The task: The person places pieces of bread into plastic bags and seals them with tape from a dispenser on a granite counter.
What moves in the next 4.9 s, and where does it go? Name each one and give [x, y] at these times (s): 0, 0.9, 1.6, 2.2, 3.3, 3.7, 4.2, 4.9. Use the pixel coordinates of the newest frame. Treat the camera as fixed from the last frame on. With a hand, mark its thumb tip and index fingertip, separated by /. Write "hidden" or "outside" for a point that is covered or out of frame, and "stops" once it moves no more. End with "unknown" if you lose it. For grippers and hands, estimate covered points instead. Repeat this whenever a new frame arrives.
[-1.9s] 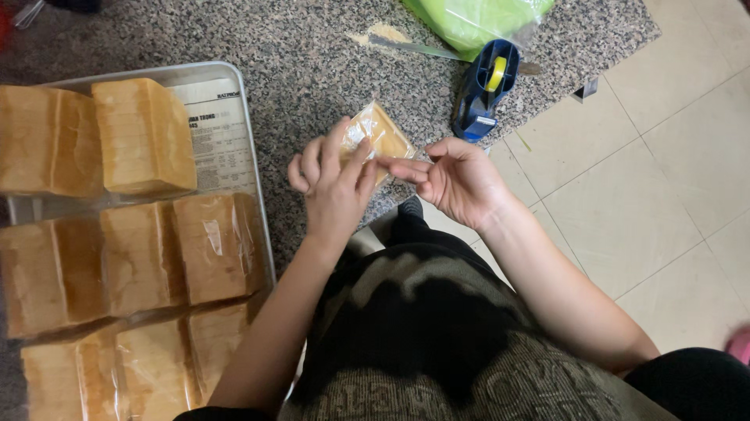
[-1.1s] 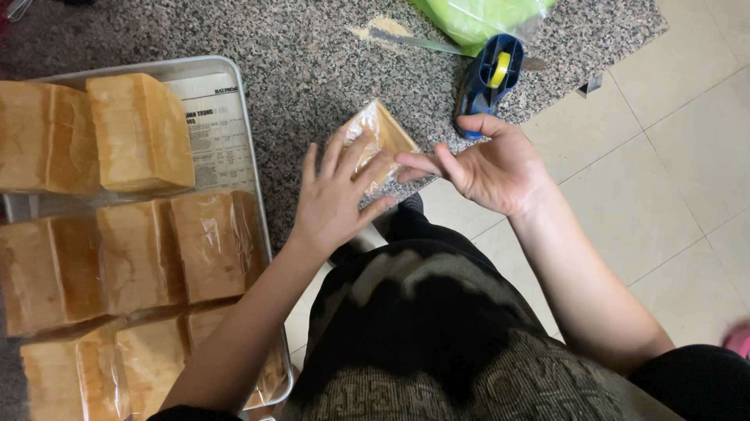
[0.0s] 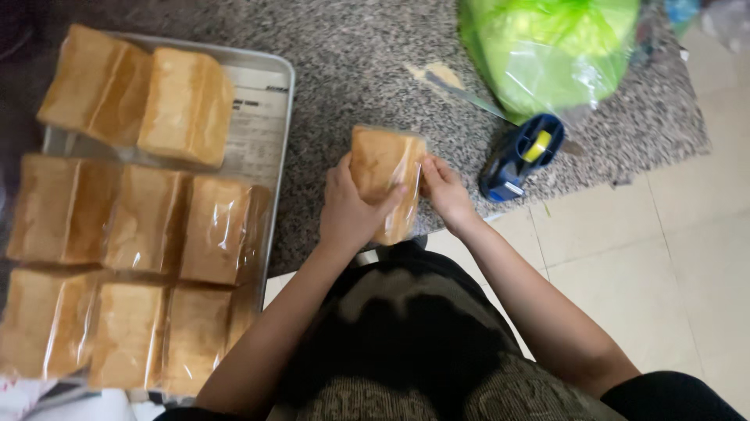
wrapped bread loaf: [384, 181] [363, 144] [233, 70] [252, 110] stops
bread loaf: [186, 106] [186, 106] [186, 106] [189, 112] [394, 108] [435, 131] [412, 113] [412, 113]
clear plastic bag: hidden hidden hidden hidden [561, 77] [561, 77] [549, 84] [520, 127]
left hand: [399, 197]/[348, 160] [384, 179]/[319, 130] [242, 116]/[135, 51] [135, 135]/[141, 132] [345, 115]/[365, 123] [366, 121]/[387, 130] [496, 115]/[505, 97] [539, 143]/[535, 127]
right hand: [429, 160]/[417, 155] [401, 124]/[364, 128] [340, 88]/[320, 97] [170, 73]/[166, 39] [405, 108]/[427, 74] [466, 138]/[479, 114] [548, 97]/[600, 51] [588, 116]/[584, 122]

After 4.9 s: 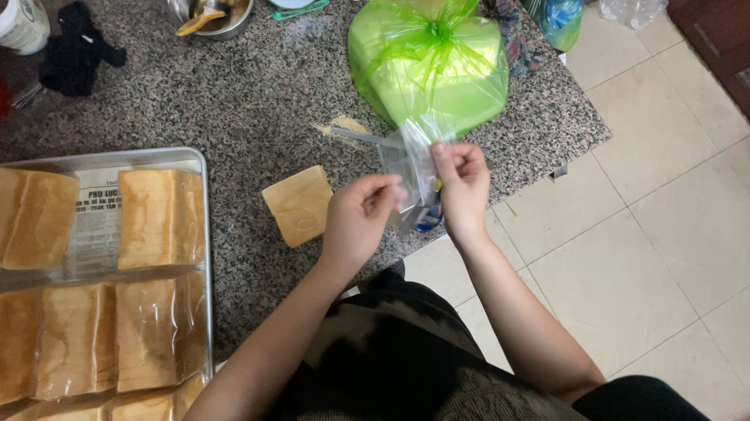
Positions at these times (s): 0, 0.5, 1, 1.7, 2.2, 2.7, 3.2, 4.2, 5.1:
clear plastic bag: [416, 164] [409, 201] [390, 176] [325, 229] [330, 229] [331, 231] [324, 237] [330, 226] [339, 245]
left hand: [398, 190]/[397, 174] [396, 209]/[388, 194] [330, 202]/[330, 201] [273, 197]/[276, 221] [294, 253]/[257, 197] [269, 224]/[264, 225] [266, 212]/[267, 215] [243, 185]/[261, 188] [266, 216]/[287, 227]
right hand: [443, 150]/[445, 155] [419, 167]/[413, 170] [428, 160]/[435, 176] [288, 293]/[267, 191] [321, 206]/[327, 213] [303, 214]/[310, 213] [309, 221]/[303, 224] [347, 171]/[332, 177] [365, 165]/[362, 185]

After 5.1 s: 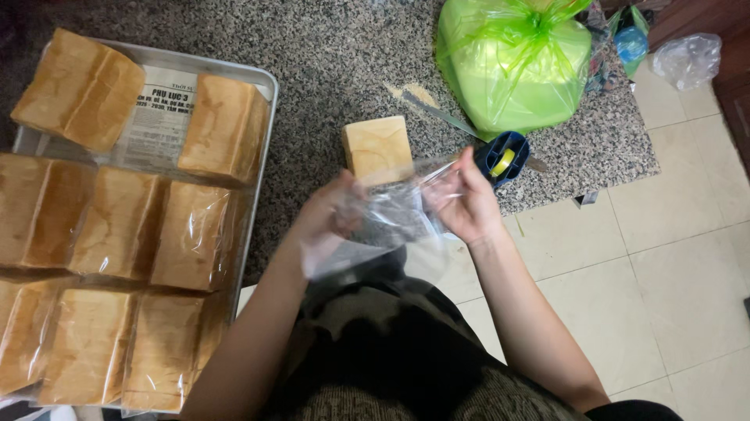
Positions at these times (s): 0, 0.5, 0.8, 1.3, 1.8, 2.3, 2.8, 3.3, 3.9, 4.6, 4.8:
bread loaf: [377, 151] [377, 151] [377, 151] [376, 148] [361, 173] [367, 169] [368, 167] [342, 137] [350, 142] [335, 164] [327, 181]
clear plastic bag: [384, 220] [386, 186] [386, 166] [382, 166] [363, 191] [361, 183] [359, 176] [335, 127] [353, 139] [341, 163] [331, 171]
left hand: [348, 169]/[363, 186] [344, 149]/[346, 154] [332, 120]/[339, 122] [334, 132]/[349, 138] [326, 160]/[339, 162] [336, 174]/[332, 164] [331, 160]/[350, 152] [342, 170]/[343, 165] [319, 147]/[320, 162] [285, 137]/[292, 165] [278, 103]/[290, 133]
right hand: [465, 152]/[456, 170] [424, 133]/[421, 134] [413, 104]/[411, 107] [398, 126]/[397, 127] [395, 157]/[380, 155] [386, 159]/[392, 159] [392, 157]/[382, 148] [388, 169]/[379, 163] [391, 124]/[390, 133] [395, 132]/[388, 141] [381, 188]/[392, 200]

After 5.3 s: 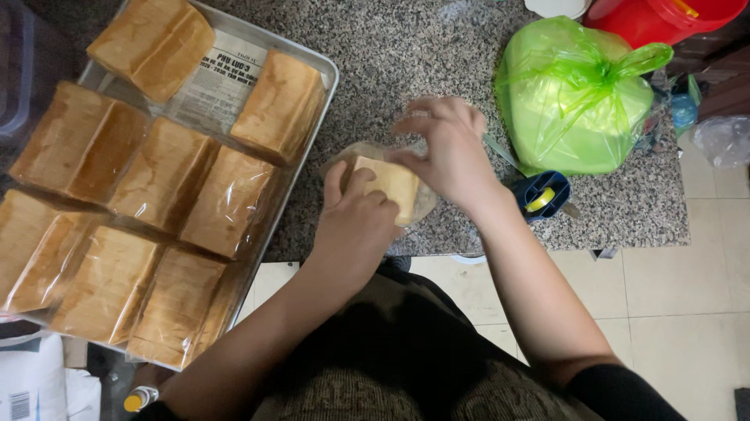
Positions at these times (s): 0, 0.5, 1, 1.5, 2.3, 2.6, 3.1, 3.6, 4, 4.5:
bread loaf: [387, 189] [384, 160] [384, 167] [383, 159] [385, 166] [384, 166] [389, 164] [389, 159] [380, 159] [376, 157]
clear plastic bag: [382, 185] [392, 154] [388, 147] [383, 139] [386, 157] [384, 164] [389, 163] [388, 159] [381, 146] [379, 139]
left hand: [397, 230]/[386, 216] [344, 182]/[356, 164] [382, 181]/[342, 144] [375, 167]/[347, 136] [391, 215]/[396, 173] [393, 207]/[402, 166] [380, 200]/[391, 182] [382, 204]/[379, 153] [357, 146]/[343, 106] [376, 184]/[366, 139]
right hand: [394, 150]/[401, 116] [462, 150]/[459, 145] [404, 179]/[424, 150] [390, 191]/[385, 160] [377, 141]/[360, 105] [378, 136]/[369, 130] [397, 175]/[386, 166] [408, 193]/[406, 182] [409, 158]/[421, 140] [381, 171]/[379, 149]

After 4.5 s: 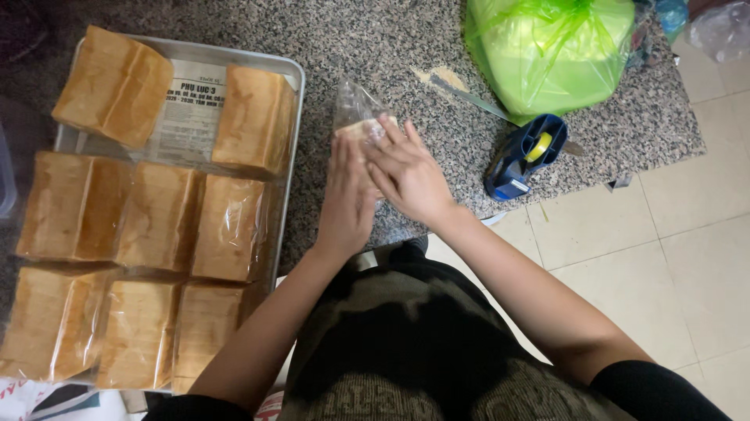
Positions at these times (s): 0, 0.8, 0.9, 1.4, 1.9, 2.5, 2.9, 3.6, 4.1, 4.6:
bread loaf: [364, 156] [372, 162] [372, 160] [374, 164] [377, 170] [379, 166] [389, 166] [405, 158] [426, 151] [428, 149]
clear plastic bag: [362, 136] [369, 150] [370, 148] [373, 160] [377, 170] [379, 166] [388, 166] [405, 159] [425, 152] [427, 149]
left hand: [371, 183]/[349, 139] [383, 204]/[378, 163] [383, 203]/[381, 163] [385, 205]/[389, 166] [388, 206]/[391, 166] [383, 209]/[384, 181] [383, 209]/[375, 164] [403, 195]/[406, 168] [422, 190]/[426, 162] [425, 191]/[424, 157]
right hand: [373, 168]/[366, 146] [389, 115]/[398, 89] [382, 118]/[380, 84] [352, 135]/[341, 131] [367, 149]/[349, 141] [386, 174]/[379, 165] [399, 188]/[387, 187] [545, 184]/[526, 184] [530, 191]/[520, 191] [511, 208]/[502, 206]

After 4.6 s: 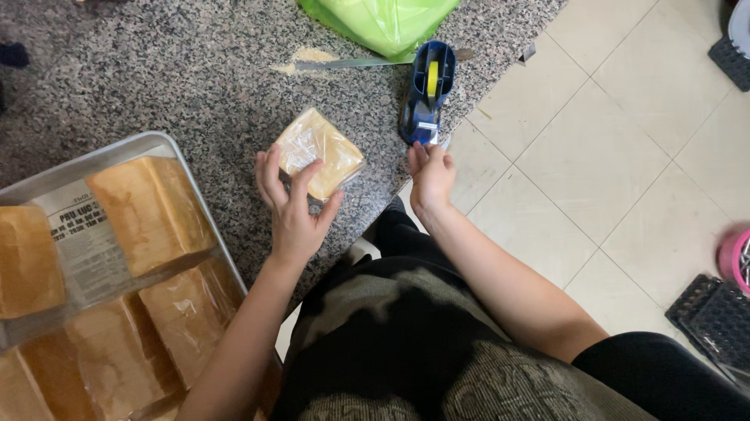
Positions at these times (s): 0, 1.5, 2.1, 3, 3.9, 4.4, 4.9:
bread loaf: [316, 156] [311, 164] [310, 164] [306, 165] [314, 163] [305, 185] [302, 211]
clear plastic bag: [316, 156] [311, 164] [310, 164] [306, 165] [316, 162] [305, 185] [304, 210]
left hand: [341, 193]/[318, 166] [335, 201]/[301, 169] [331, 203]/[309, 173] [322, 206]/[341, 192] [350, 189]/[264, 114] [322, 244]/[233, 207] [315, 253]/[254, 224]
right hand: [439, 145]/[431, 146] [382, 167]/[392, 135] [359, 174]/[366, 170] [395, 162]/[396, 175] [373, 195]/[338, 212] [359, 150]/[327, 151] [340, 195]/[323, 154]

